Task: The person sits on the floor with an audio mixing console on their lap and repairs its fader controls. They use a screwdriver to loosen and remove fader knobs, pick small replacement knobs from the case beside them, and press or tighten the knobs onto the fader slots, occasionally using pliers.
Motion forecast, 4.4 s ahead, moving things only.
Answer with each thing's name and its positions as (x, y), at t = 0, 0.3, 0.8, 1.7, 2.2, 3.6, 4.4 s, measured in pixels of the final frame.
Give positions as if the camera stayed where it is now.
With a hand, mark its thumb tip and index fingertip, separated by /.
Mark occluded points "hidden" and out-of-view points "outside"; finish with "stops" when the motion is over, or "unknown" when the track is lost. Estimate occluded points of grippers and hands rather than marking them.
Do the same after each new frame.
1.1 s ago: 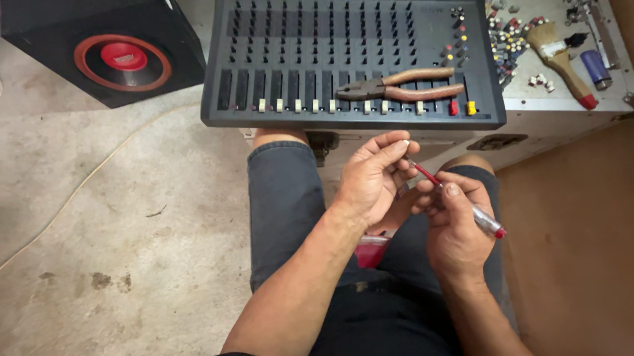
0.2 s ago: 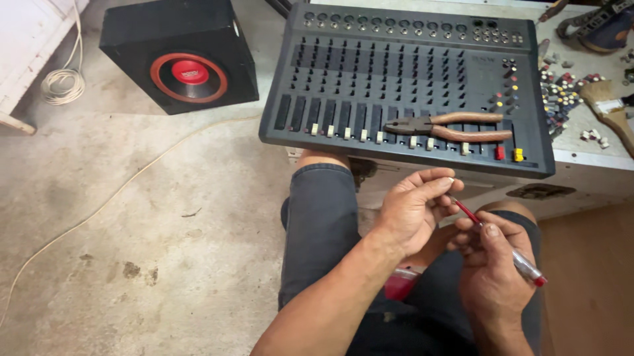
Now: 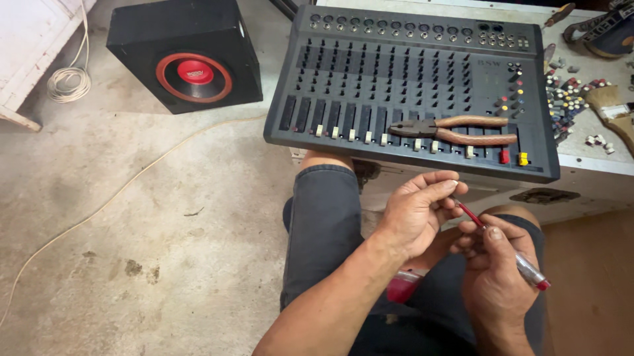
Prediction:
red tester screwdriver with clear handle: (500, 243) (526, 246) (599, 246) (546, 253) (503, 259) (508, 248) (529, 247)
small white fader knob: (452, 194) hidden hidden (496, 209) (451, 213) (455, 208) hidden
left hand: (447, 184)/(451, 177) (434, 180)/(437, 173) (490, 199)/(495, 191) (485, 211)/(492, 203) (447, 203)/(453, 196) (450, 206)/(455, 203) (448, 201)/(451, 195)
right hand: (496, 232)/(490, 219) (518, 234)/(528, 229) (607, 247)/(608, 233) (557, 260)/(549, 252) (493, 247)/(500, 246) (499, 236)/(499, 235) (546, 248)/(534, 233)

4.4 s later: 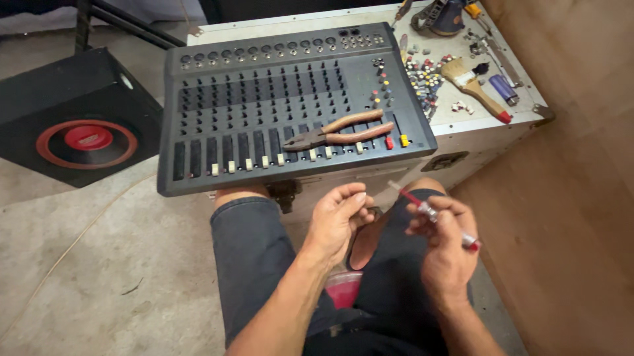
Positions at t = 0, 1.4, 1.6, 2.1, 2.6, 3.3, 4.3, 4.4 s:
red tester screwdriver with clear handle: (434, 216) (513, 114) (505, 107) (509, 95) (450, 109) (348, 109) (376, 56) (374, 56)
left hand: (360, 196)/(362, 188) (450, 106)/(453, 106) (440, 109)/(442, 108) (451, 90)/(451, 93) (396, 113)/(392, 111) (283, 126)/(278, 119) (345, 144)/(345, 136) (342, 140)/(341, 132)
right hand: (445, 212)/(434, 201) (508, 139)/(499, 138) (503, 134)/(495, 134) (510, 125)/(501, 125) (456, 137)/(456, 134) (372, 137)/(375, 126) (383, 94)/(388, 75) (381, 90)/(386, 71)

